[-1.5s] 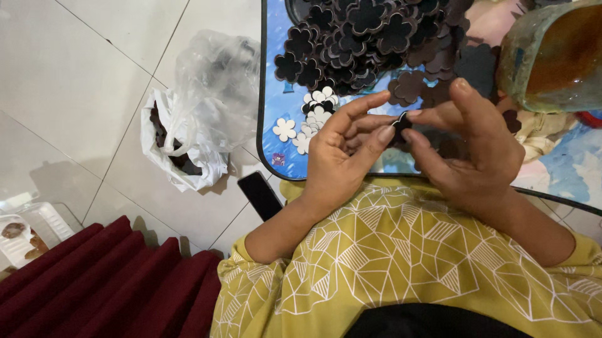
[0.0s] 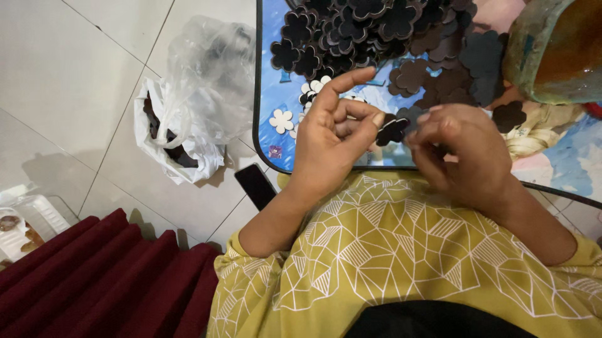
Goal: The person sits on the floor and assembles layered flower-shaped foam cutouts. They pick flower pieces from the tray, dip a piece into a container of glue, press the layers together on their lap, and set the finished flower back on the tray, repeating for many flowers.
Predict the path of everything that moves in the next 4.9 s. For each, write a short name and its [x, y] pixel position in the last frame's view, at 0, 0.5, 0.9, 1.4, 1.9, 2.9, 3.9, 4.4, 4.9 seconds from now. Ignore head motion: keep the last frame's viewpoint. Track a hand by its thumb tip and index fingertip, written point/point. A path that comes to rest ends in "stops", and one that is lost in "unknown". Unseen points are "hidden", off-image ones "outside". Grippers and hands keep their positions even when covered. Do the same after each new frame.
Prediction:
small black and white foam flower: [391, 131] [396, 138] [397, 135] [402, 128] [404, 123] [408, 140] [411, 134] [411, 135] [427, 134]
left hand: [377, 122]/[367, 75] [389, 125]/[372, 75] [389, 126]/[370, 69] [385, 126]/[363, 65] [389, 124]/[361, 64] [399, 128]/[374, 57] [390, 116]/[376, 66] [389, 119]/[375, 71] [407, 133]/[410, 98]
right hand: [406, 139]/[418, 117] [410, 139]/[453, 117] [410, 142]/[472, 100] [414, 135]/[492, 55] [416, 132]/[499, 68] [417, 140]/[456, 141] [433, 132]/[489, 60] [433, 131]/[496, 60] [450, 131]/[517, 59]

